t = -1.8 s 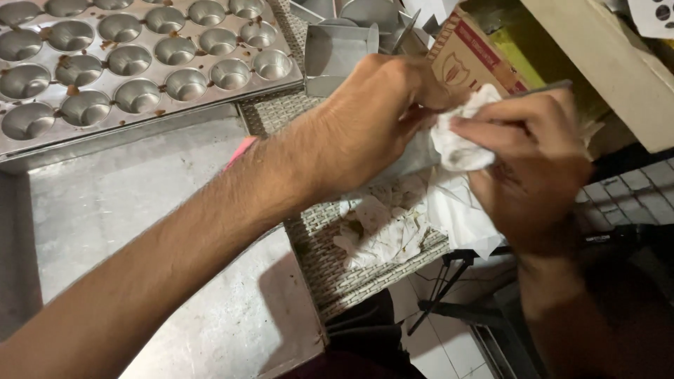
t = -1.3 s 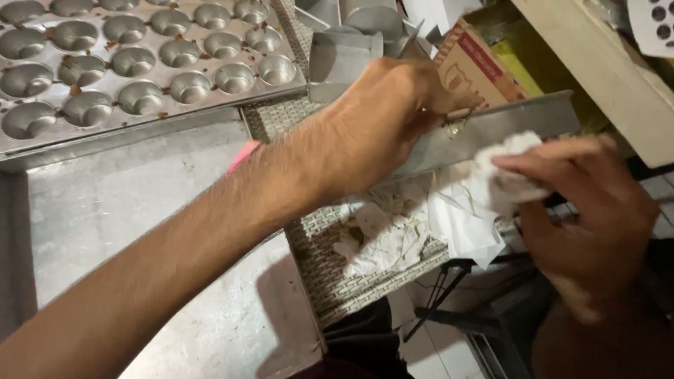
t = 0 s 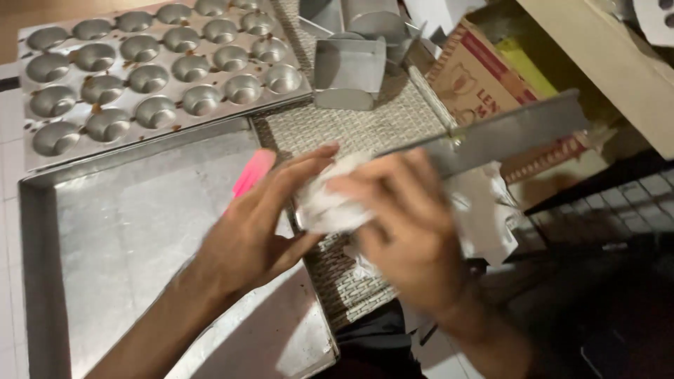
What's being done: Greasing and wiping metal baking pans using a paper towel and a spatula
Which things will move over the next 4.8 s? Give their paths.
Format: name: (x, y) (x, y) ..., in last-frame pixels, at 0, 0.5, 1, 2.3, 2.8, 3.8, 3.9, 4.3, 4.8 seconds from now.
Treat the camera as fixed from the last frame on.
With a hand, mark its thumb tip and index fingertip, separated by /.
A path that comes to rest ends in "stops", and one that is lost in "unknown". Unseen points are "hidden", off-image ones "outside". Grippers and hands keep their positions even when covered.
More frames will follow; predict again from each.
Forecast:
smaller metal baking pan with hanging ring: (448, 158) (417, 162) (425, 163) (425, 164) (425, 168) (421, 167) (418, 169) (423, 162) (420, 161)
crumpled white paper towel wad: (332, 200) (543, 119) (574, 115) (485, 158) (460, 146) (507, 113) (481, 116) (508, 127) (479, 151)
right hand: (354, 202)/(335, 186) (558, 114)/(560, 103) (585, 98)/(594, 103) (487, 194)/(479, 151) (465, 144)/(483, 143) (529, 101)/(518, 87) (504, 106)/(482, 96) (516, 125)/(518, 108) (476, 144)/(475, 143)

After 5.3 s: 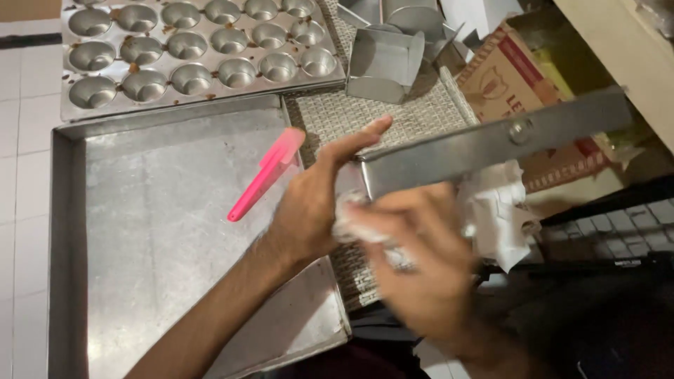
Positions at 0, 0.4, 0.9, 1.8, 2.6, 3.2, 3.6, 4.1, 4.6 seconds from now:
smaller metal baking pan with hanging ring: (484, 145) (490, 161) (486, 140) (455, 194) (451, 198) (465, 188) (469, 184) (469, 197) (484, 179)
crumpled white paper towel wad: (363, 223) (539, 153) (577, 150) (628, 147) (584, 169) (653, 166) (648, 164) (644, 205) (558, 192)
left hand: (385, 205)/(369, 140) (403, 207)/(367, 149) (392, 210)/(331, 125) (353, 240)/(315, 185) (362, 240)/(338, 185) (365, 239)/(347, 180) (369, 234)/(352, 176) (369, 235)/(356, 174) (382, 233)/(367, 174)
right hand: (374, 230)/(375, 210) (542, 139)/(550, 125) (645, 78)/(668, 68) (643, 158)/(641, 147) (593, 161)/(599, 155) (629, 152)/(644, 149) (614, 141)/(626, 147) (612, 182)/(617, 188) (522, 164)/(540, 170)

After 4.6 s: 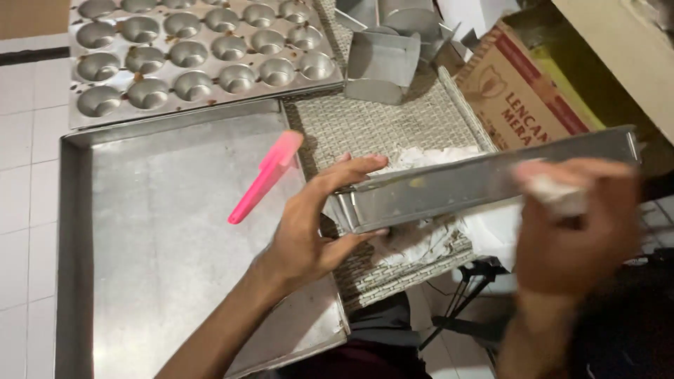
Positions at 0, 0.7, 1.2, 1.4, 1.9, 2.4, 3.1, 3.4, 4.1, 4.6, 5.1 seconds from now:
smaller metal baking pan with hanging ring: (479, 181) (509, 186) (508, 181) (511, 190) (520, 185) (488, 190) (492, 197) (490, 192) (492, 189) (498, 193) (491, 213)
crumpled white paper towel wad: (555, 194) (433, 207) (450, 218) (410, 223) (448, 218) (438, 237) (427, 253) (454, 230) (456, 233) (426, 246) (392, 295)
left hand: (382, 234)/(365, 177) (382, 238)/(377, 190) (382, 244)/(381, 193) (382, 246)/(383, 196) (376, 245)/(376, 200) (382, 247)/(383, 206) (392, 249)/(388, 210) (382, 245)/(388, 211) (385, 253)/(393, 218) (390, 257)/(394, 220) (398, 250)/(395, 212)
right hand: (520, 165)/(537, 172) (431, 205)/(426, 189) (432, 208)/(442, 186) (408, 225)/(405, 197) (421, 221)/(434, 189) (438, 252)/(424, 214) (438, 255)/(429, 223) (454, 251)/(437, 219) (434, 245)/(441, 207) (410, 247)/(422, 219) (409, 303)/(392, 288)

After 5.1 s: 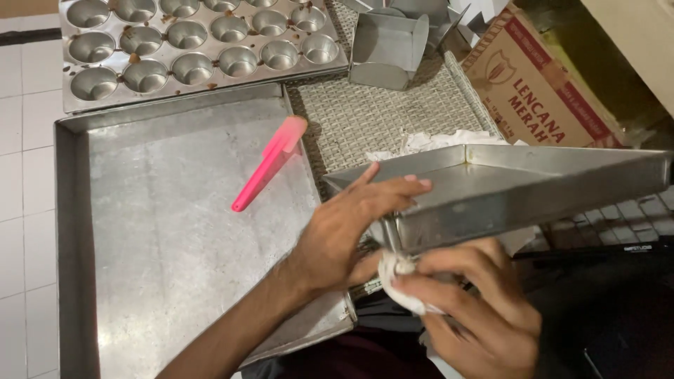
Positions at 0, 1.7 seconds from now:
smaller metal baking pan with hanging ring: (505, 195) (464, 137)
left hand: (408, 236)/(405, 197) (332, 203)/(327, 153)

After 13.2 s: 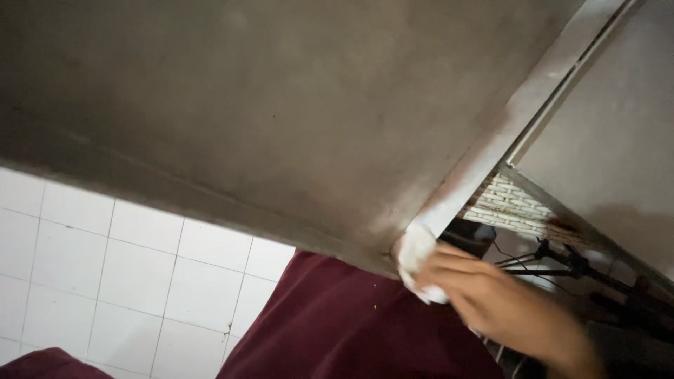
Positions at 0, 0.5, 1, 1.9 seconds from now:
crumpled white paper towel wad: (419, 261) (382, 270) (451, 213) (475, 205)
large square metal baking pan: hidden hidden (260, 67) (345, 87)
right hand: (447, 295)/(414, 292) (381, 272)/(369, 256) (427, 206)/(438, 207) (458, 191)/(468, 188)

